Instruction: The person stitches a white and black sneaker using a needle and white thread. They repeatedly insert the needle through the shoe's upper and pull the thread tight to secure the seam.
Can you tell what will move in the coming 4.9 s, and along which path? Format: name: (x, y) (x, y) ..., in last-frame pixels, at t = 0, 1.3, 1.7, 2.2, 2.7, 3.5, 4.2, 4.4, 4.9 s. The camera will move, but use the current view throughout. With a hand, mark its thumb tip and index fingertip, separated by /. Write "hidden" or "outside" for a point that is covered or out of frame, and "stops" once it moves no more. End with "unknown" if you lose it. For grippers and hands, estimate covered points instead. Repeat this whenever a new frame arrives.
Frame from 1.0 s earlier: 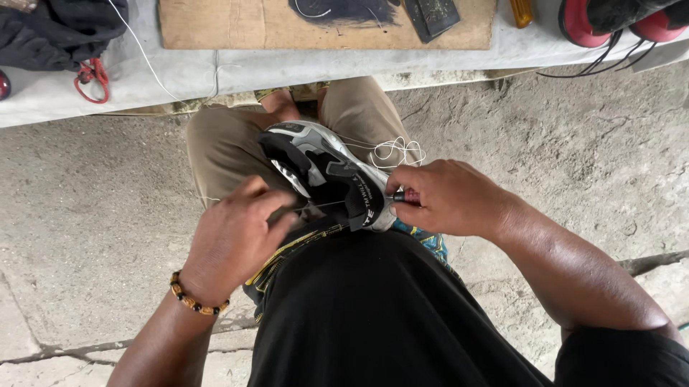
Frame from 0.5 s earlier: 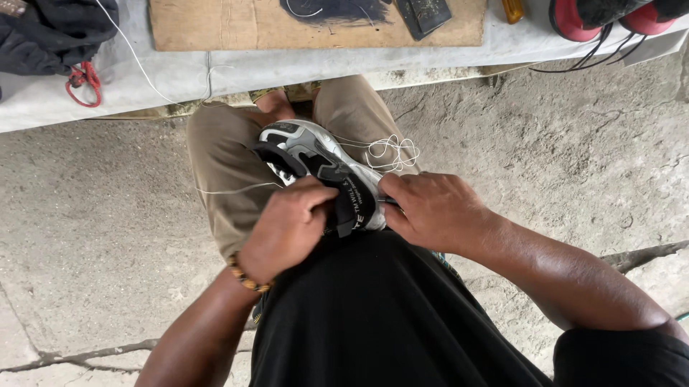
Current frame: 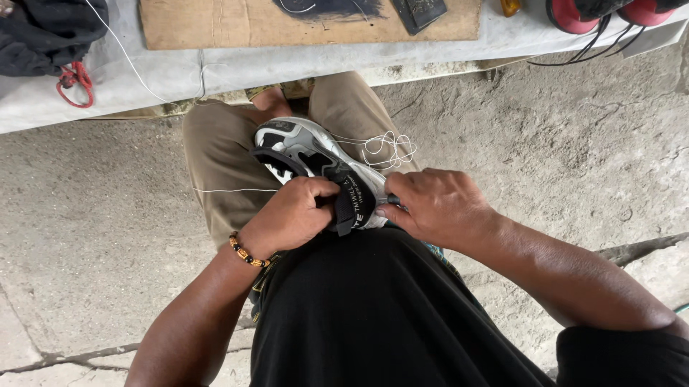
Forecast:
white and black sneaker: (322, 172) (321, 175) (321, 175) (324, 183) (308, 191) (281, 222) stops
red-handled stitching awl: (393, 200) (395, 193) (399, 194) (420, 207) (433, 172) (400, 148) (387, 162) (409, 151) (369, 184)
white thread: (388, 151) (384, 153) (385, 153) (383, 155) (368, 163) (351, 154) (347, 167) (360, 157) (341, 153)
left hand: (334, 208)/(352, 197) (301, 197)/(296, 192) (328, 210)/(333, 197) (326, 227)/(322, 195) (337, 200)/(326, 175) (341, 169)/(337, 139) (338, 179)/(338, 144) (355, 212)/(357, 175) (336, 139)/(332, 131)
right hand: (383, 210)/(397, 193) (398, 190)/(392, 185) (402, 193)/(395, 186) (413, 188)/(390, 199) (442, 161)/(405, 152) (368, 167)/(357, 155) (356, 178)/(352, 177) (378, 169)/(371, 143) (341, 200)/(336, 194)

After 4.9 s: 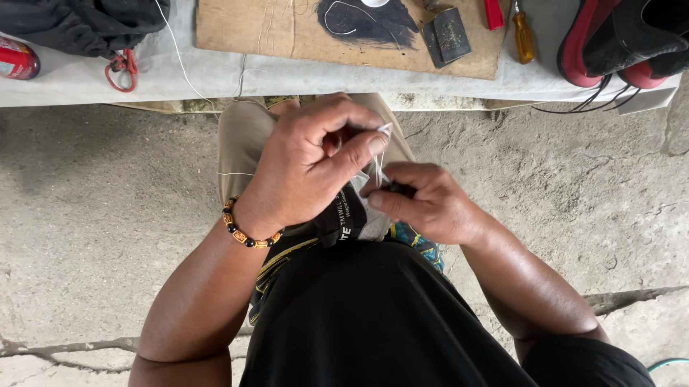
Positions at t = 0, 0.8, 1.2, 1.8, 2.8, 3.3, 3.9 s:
white and black sneaker: (350, 201) (350, 201) (338, 187) stops
red-handled stitching awl: (397, 189) (410, 181) (418, 196) (397, 208) (395, 208) (395, 206) (411, 206)
left hand: (384, 140)/(382, 133) (398, 163)/(393, 157) (322, 202)/(324, 186) (291, 204)/(288, 219) (315, 208)/(300, 202) (304, 203)/(279, 207) (289, 206)/(270, 183)
right hand: (370, 201)/(365, 196) (386, 194)/(380, 179) (394, 200)/(386, 189) (370, 224)/(390, 206) (370, 225)/(388, 207) (369, 223)/(389, 209) (379, 225)/(388, 200)

